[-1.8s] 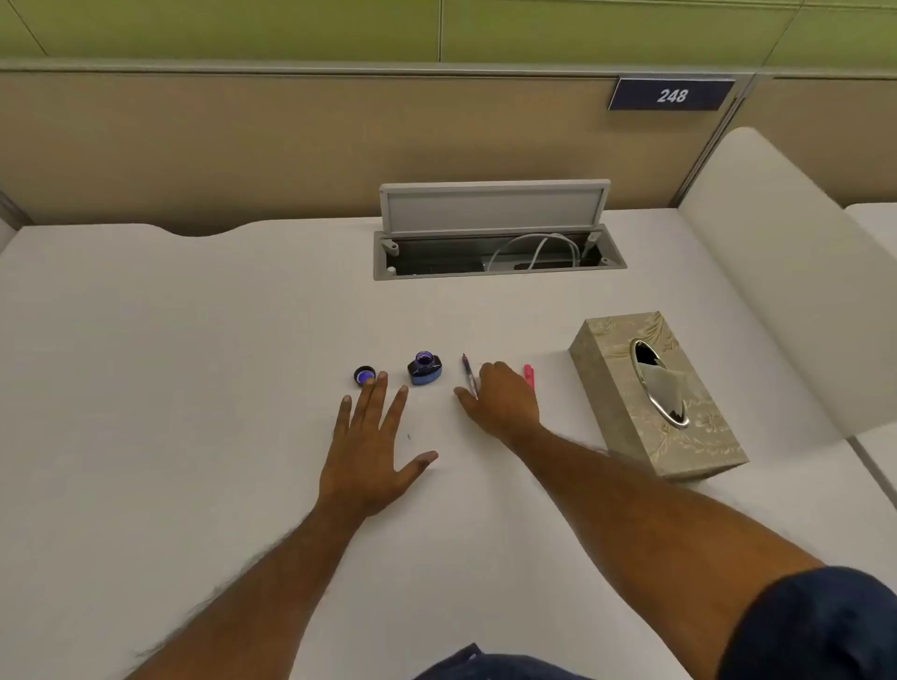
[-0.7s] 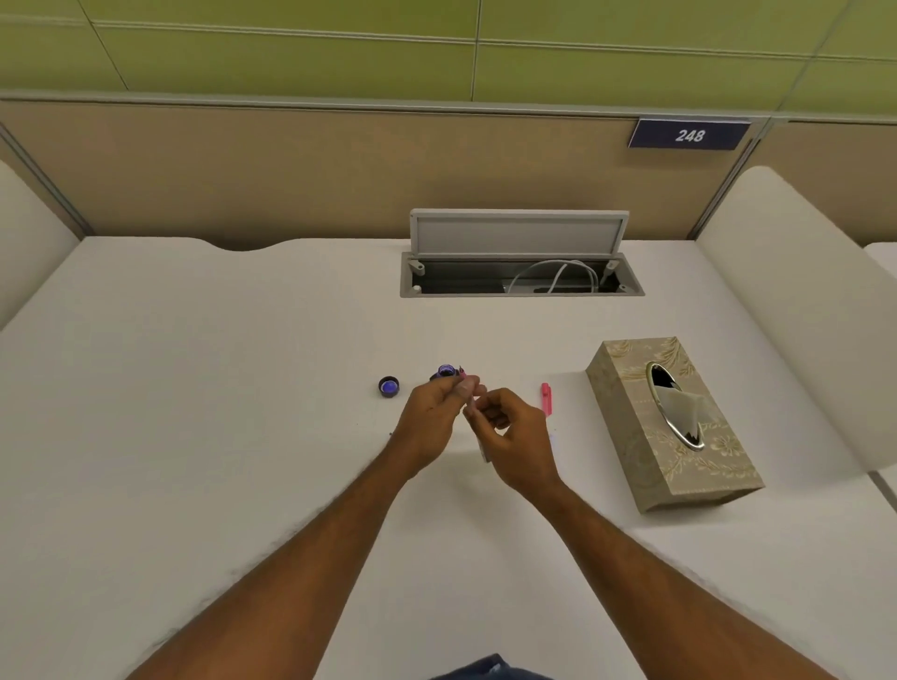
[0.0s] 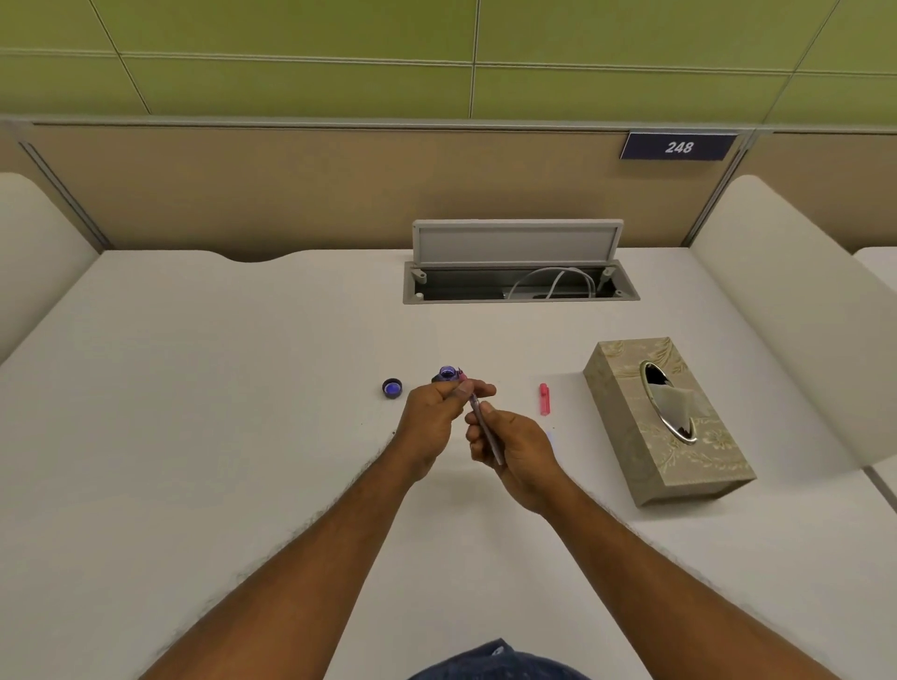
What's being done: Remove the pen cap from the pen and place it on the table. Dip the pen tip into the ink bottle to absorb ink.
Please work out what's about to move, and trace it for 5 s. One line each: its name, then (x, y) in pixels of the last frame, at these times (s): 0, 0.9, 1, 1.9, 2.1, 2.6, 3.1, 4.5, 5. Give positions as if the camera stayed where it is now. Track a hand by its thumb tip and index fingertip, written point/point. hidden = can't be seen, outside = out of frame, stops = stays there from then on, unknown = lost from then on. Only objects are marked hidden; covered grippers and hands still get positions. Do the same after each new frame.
fountain pen nib section with red converter: (468, 390) (470, 393) (469, 394) (469, 396) (469, 398) (469, 399) (468, 398) (456, 402) (450, 408)
translucent pink pen barrel: (491, 439) (490, 442) (485, 436) (488, 448) (486, 443) (484, 444) (485, 446) (500, 401) (496, 384)
left hand: (467, 382)/(492, 391) (465, 379)/(486, 387) (463, 380)/(483, 389) (465, 384)/(485, 392) (466, 383)/(484, 392) (466, 383)/(484, 391) (463, 379)/(483, 388) (446, 374)/(461, 383) (439, 380)/(455, 388)
right hand: (484, 405)/(464, 423) (477, 404)/(464, 407) (483, 402)/(459, 409) (470, 409)/(468, 405) (481, 406)/(459, 413) (477, 410)/(464, 410) (476, 411)/(461, 419) (498, 402)/(506, 410) (500, 386)/(510, 398)

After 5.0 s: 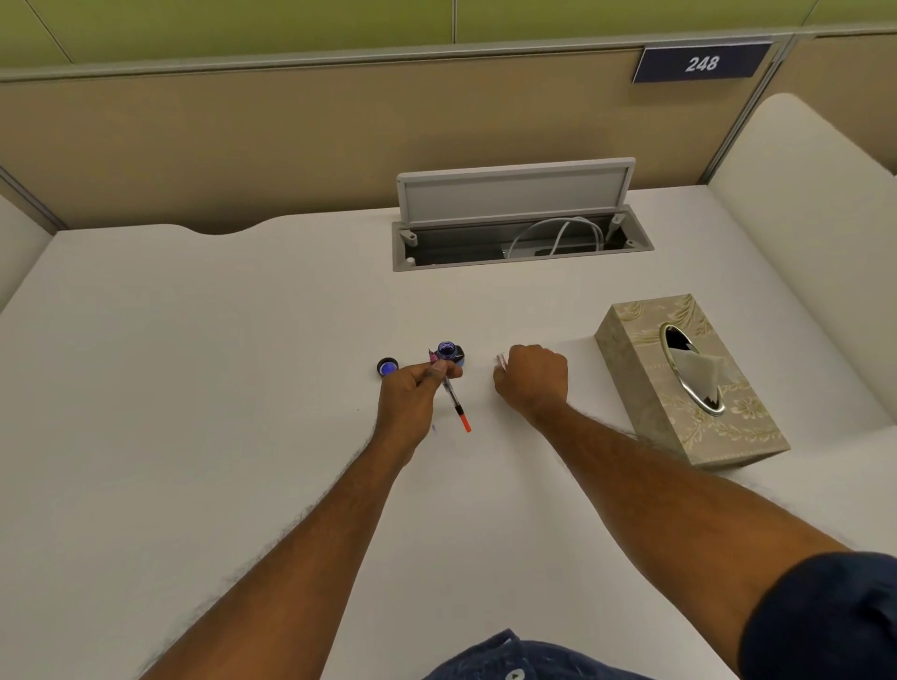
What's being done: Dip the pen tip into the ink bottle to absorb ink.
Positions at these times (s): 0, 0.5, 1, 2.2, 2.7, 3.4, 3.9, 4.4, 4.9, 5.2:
fountain pen nib section with red converter: (451, 393) (453, 390) (452, 396) (478, 355) (468, 348) (447, 326) stops
left hand: (438, 362)/(456, 369) (441, 361)/(460, 369) (438, 365)/(457, 373) (460, 373)/(458, 378) (440, 342)/(438, 333) stops
right hand: (506, 359)/(517, 372) (498, 360)/(516, 370) (494, 365)/(518, 373) (494, 371)/(494, 378) (483, 346)/(484, 347) (443, 309)/(451, 306) (439, 312)/(446, 308) (441, 303)/(447, 301) (445, 303)/(445, 302) (440, 298)/(449, 299)

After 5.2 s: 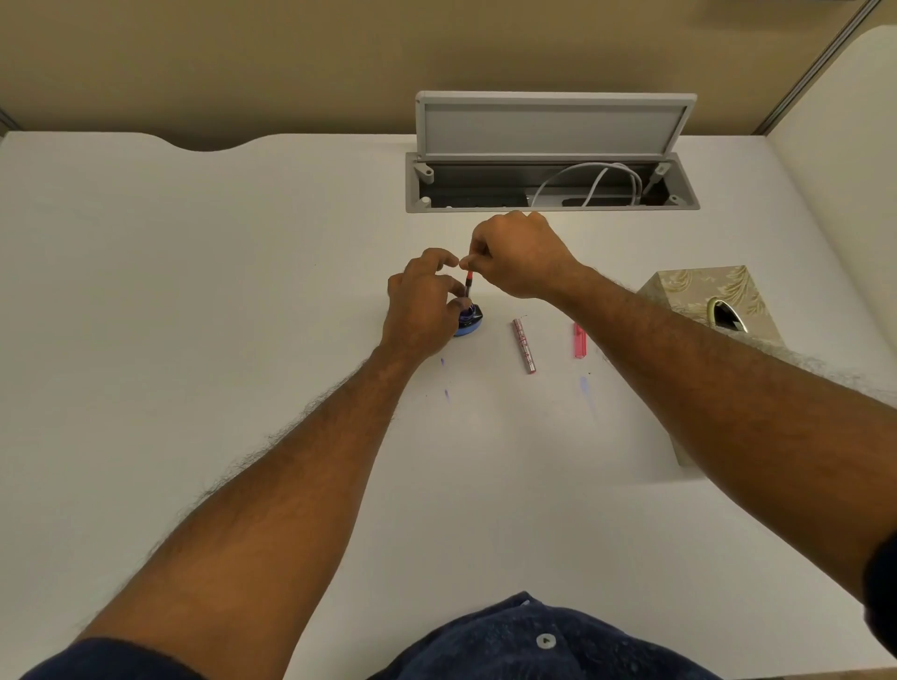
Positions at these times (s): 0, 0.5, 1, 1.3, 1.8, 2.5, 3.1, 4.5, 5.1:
right hand: (465, 250)/(474, 251) (458, 255)/(470, 250) (468, 253)/(478, 250) (462, 262)/(472, 256) (462, 261)/(485, 270) (472, 260)/(478, 258) (472, 267)/(471, 259) (464, 283)/(472, 272) (464, 275)/(477, 265)

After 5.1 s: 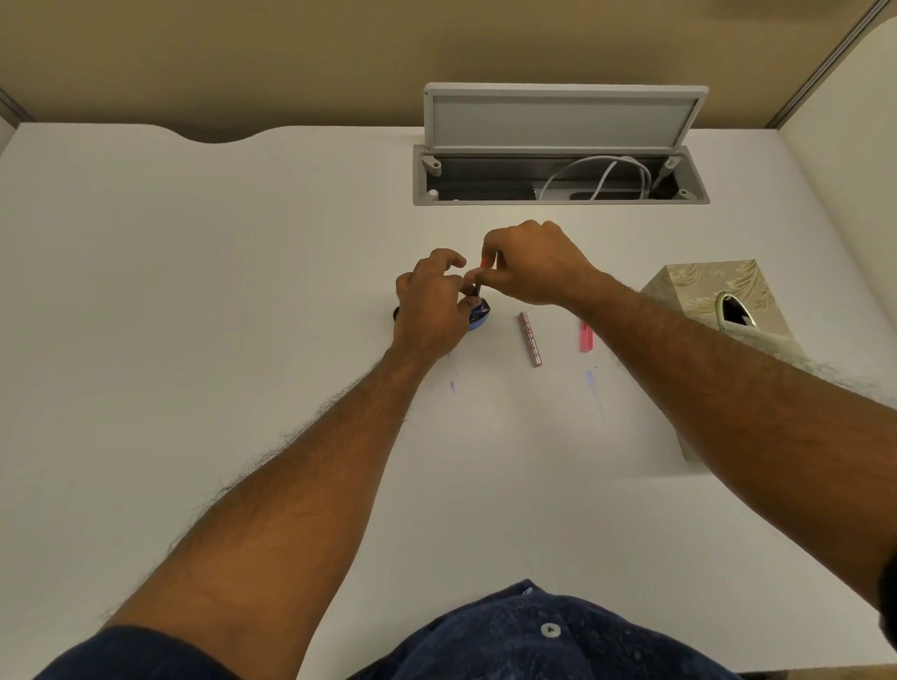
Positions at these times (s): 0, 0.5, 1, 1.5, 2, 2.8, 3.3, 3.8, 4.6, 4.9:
fountain pen nib section with red converter: (478, 287) (478, 288) (481, 288) (479, 287) (483, 284) (507, 306) (506, 323) (503, 313) (512, 307) (529, 330)
left hand: (473, 295)/(466, 290) (475, 296)/(467, 290) (473, 297)/(469, 293) (472, 295)/(467, 289) (481, 294)/(470, 284) (496, 326)/(448, 270) (490, 328)/(440, 276) (473, 307)/(462, 303) (515, 304)/(508, 315) (531, 316)/(521, 318)
right hand: (471, 267)/(484, 257) (473, 260)/(484, 258) (469, 258)/(490, 260) (470, 260)/(487, 261) (479, 276)/(484, 273) (521, 314)/(519, 309) (521, 337)/(516, 339) (511, 333)/(509, 329) (522, 344)/(519, 338) (645, 333)/(646, 326)

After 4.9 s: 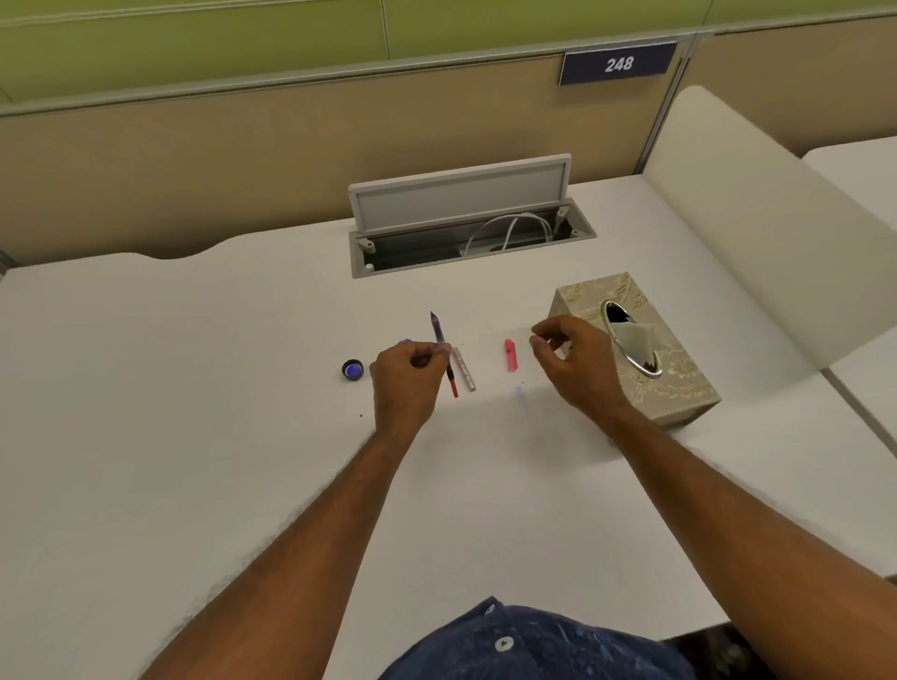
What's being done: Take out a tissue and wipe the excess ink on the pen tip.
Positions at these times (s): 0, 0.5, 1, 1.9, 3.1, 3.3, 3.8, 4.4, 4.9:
fountain pen nib section with red converter: (444, 355) (475, 362) (489, 367) (496, 390) (484, 407) (486, 406) (478, 389) (475, 388) (471, 392)
white tissue: (638, 342) (634, 333) (644, 315) (489, 346) (465, 349) (467, 348) (485, 327) (464, 343) (471, 341)
left hand: (441, 342)/(437, 347) (476, 351)/(472, 356) (491, 356)/(486, 361) (494, 380)/(488, 381) (489, 379)/(477, 382) (489, 378)/(478, 377) (481, 375)/(470, 368) (479, 372)/(468, 369) (473, 371)/(465, 367)
right hand: (535, 339)/(536, 334) (619, 336)/(643, 317) (665, 307)/(664, 308) (540, 330)/(513, 321) (488, 345)/(480, 327) (488, 345)/(482, 327) (508, 332)/(503, 316) (505, 341)/(487, 327) (499, 341)/(487, 322)

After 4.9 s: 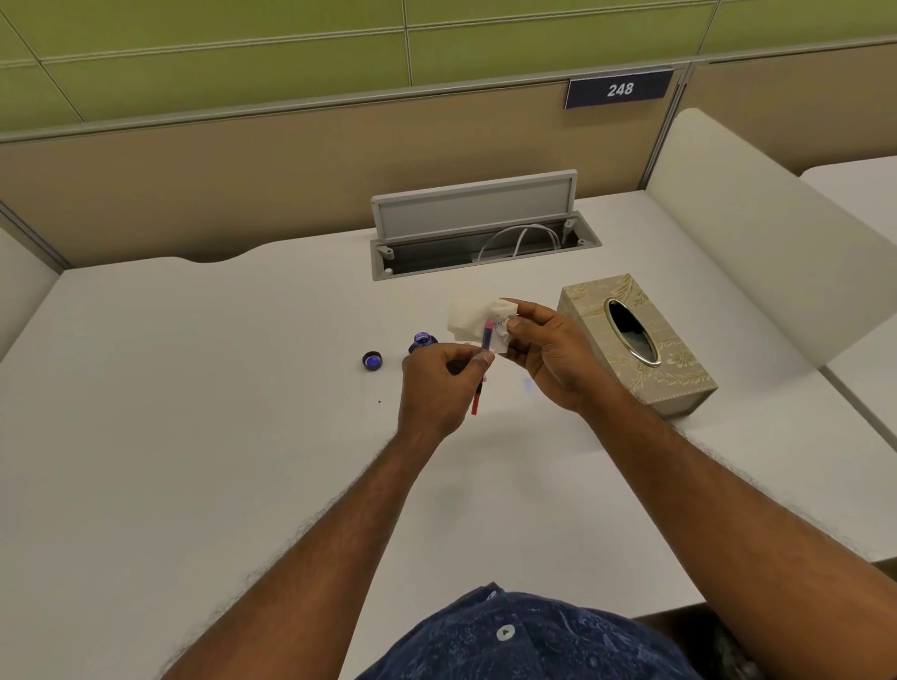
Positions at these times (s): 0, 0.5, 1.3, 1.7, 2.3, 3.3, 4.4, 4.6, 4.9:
right hand: (508, 323)/(497, 307) (525, 316)/(499, 306) (500, 311)/(487, 304) (503, 310)/(493, 303) (507, 310)/(500, 295) (504, 323)/(501, 309) (506, 319)/(501, 307) (500, 324)/(497, 310) (496, 335)/(494, 320)

